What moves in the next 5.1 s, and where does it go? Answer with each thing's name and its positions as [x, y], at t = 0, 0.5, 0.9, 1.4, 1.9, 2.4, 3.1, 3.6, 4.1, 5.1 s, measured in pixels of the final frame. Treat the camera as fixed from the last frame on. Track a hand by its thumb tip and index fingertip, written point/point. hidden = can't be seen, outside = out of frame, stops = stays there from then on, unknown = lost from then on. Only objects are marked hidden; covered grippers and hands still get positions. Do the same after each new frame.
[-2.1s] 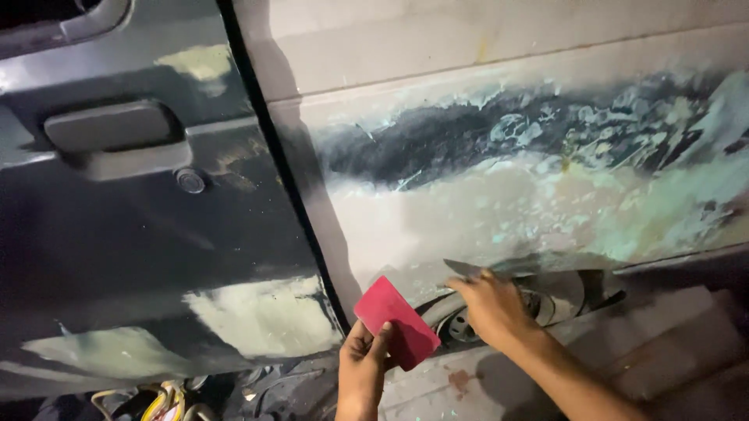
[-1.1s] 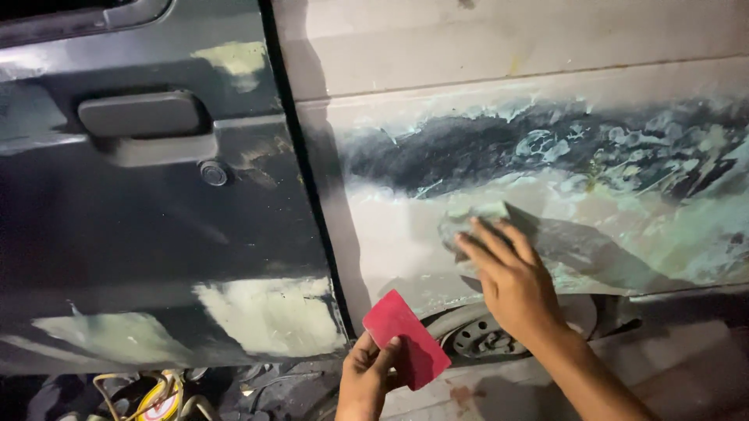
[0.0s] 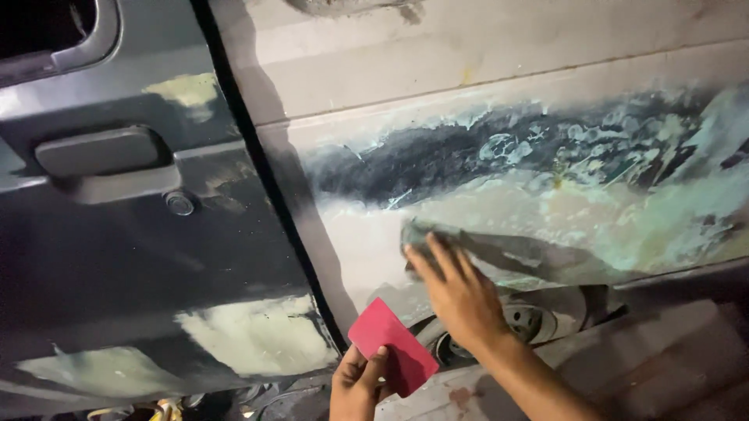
red plastic spreader: [393, 347] [384, 337] [395, 340] [409, 358] [378, 345] [403, 339] [417, 368] [430, 376] [431, 381] [408, 365]
metal putty scraper: [424, 243] [437, 337] [456, 318] [425, 296] [412, 326] [443, 331] [476, 348] [459, 346] [451, 357] [442, 365]
left hand: [382, 346]/[384, 337] [383, 352]/[379, 330] [390, 352]/[398, 342] [396, 349]/[399, 340] [363, 341]/[372, 329] [394, 353]/[411, 341] [401, 352]/[415, 344] [417, 355]/[421, 364] [416, 347]/[409, 371] [393, 341]/[408, 340]
right hand: [439, 283]/[412, 246] [454, 315]/[456, 301] [455, 295]/[441, 298] [439, 306]/[446, 296] [450, 335]/[400, 322] [442, 316]/[436, 312] [445, 294]/[449, 333] [443, 280]/[446, 321] [446, 288]/[454, 328] [426, 313]/[435, 340]

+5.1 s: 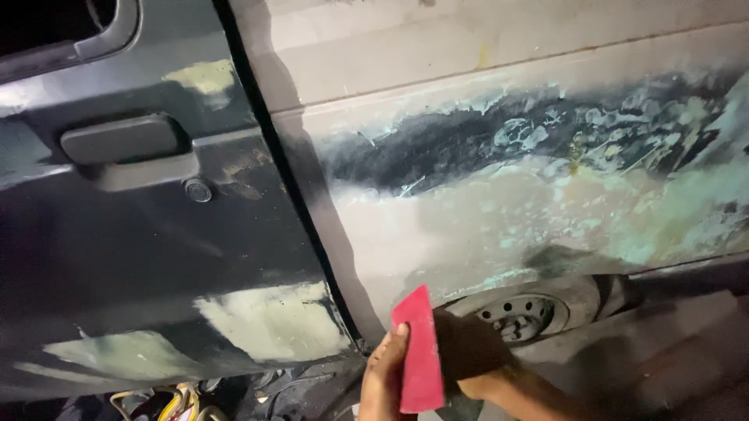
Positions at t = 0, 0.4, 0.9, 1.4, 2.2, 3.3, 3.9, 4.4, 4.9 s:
red plastic spreader: [419, 350] [364, 320] [371, 304] [380, 316] [391, 331] [398, 356] [396, 356] [412, 364] [391, 354]
metal putty scraper: [453, 351] [478, 321] [459, 305] [448, 278] [446, 291] [420, 166] [406, 275] [476, 129] [386, 276]
left hand: [404, 326]/[419, 325] [339, 317]/[352, 302] [372, 325]/[375, 325] [383, 328]/[386, 332] [391, 332]/[397, 310] [405, 361]/[399, 361] [403, 364]/[393, 341] [418, 371]/[414, 368] [390, 367]/[376, 353]
right hand: [436, 300]/[445, 326] [484, 259]/[485, 265] [470, 271]/[469, 276] [466, 270]/[491, 255] [457, 278]/[481, 253] [450, 194]/[430, 165] [428, 298]/[401, 272] [481, 173]/[481, 133] [424, 303]/[387, 270]

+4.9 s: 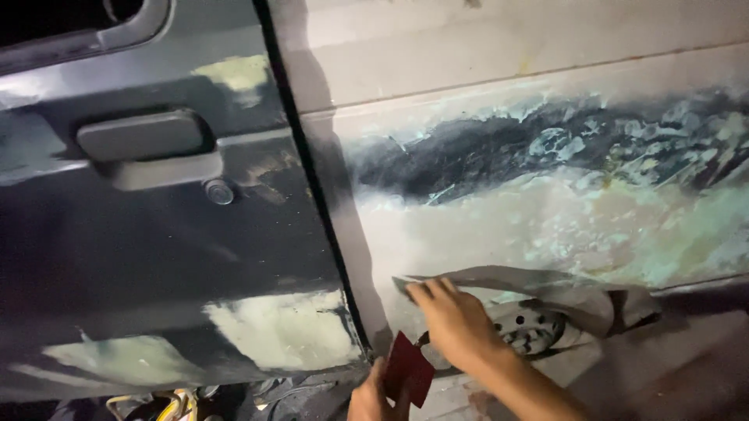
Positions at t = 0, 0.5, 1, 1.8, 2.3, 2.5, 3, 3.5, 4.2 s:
red plastic spreader: [408, 370] [394, 343] [471, 353] [436, 355] [421, 353] [410, 346] [454, 359] [455, 360] [397, 353]
metal putty scraper: [407, 288] [461, 339] [502, 355] [495, 302] [466, 343] [486, 334] [492, 317] [492, 306] [474, 327]
left hand: [408, 384]/[393, 368] [391, 356]/[376, 339] [484, 391]/[475, 343] [419, 347]/[422, 338] [410, 348]/[415, 334] [404, 347]/[402, 333] [460, 382]/[461, 345] [451, 359]/[464, 339] [399, 353]/[393, 346]
right hand: [447, 318]/[409, 282] [461, 314]/[461, 314] [494, 308]/[484, 320] [514, 314]/[507, 291] [491, 353]/[465, 339] [505, 345]/[477, 326] [506, 314]/[498, 288] [506, 311]/[501, 289] [487, 322]/[479, 296]

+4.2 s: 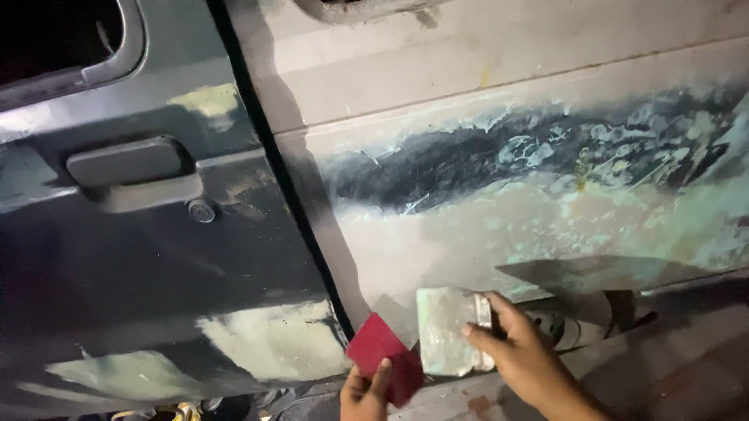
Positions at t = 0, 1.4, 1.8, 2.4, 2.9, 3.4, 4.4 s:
red plastic spreader: [385, 359] [414, 363] [414, 367] [387, 347] [394, 352] [407, 357] [400, 356]
metal putty scraper: [453, 331] [444, 327] [434, 342] [468, 341] [467, 315] [467, 312] [478, 310]
left hand: [386, 358]/[382, 352] [412, 357]/[413, 350] [415, 361]/[416, 350] [391, 352]/[389, 363] [399, 356]/[395, 356] [413, 356]/[407, 351] [399, 354]/[389, 351]
right hand: [464, 325]/[459, 300] [456, 341]/[453, 327] [450, 356]/[441, 336] [474, 336]/[470, 321] [476, 313]/[477, 293] [475, 311]/[478, 286] [487, 304]/[485, 283]

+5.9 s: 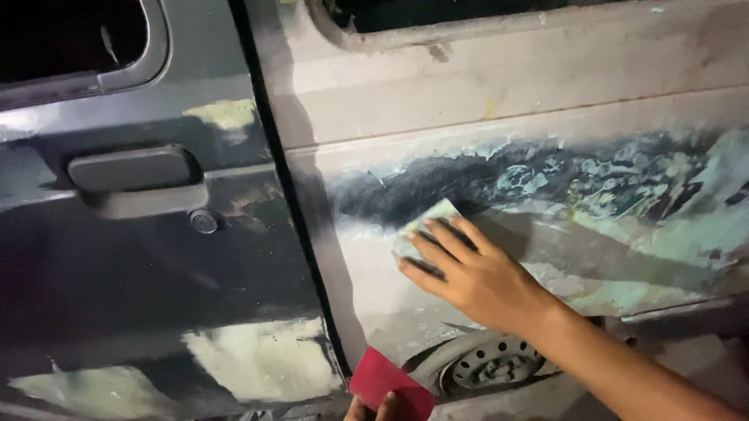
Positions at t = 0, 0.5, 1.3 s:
red plastic spreader: hidden [386, 388] [420, 395]
metal putty scraper: [428, 235] [451, 307] [467, 379]
right hand: [444, 263]/[402, 261] [467, 333]/[419, 317] [455, 354]/[448, 344]

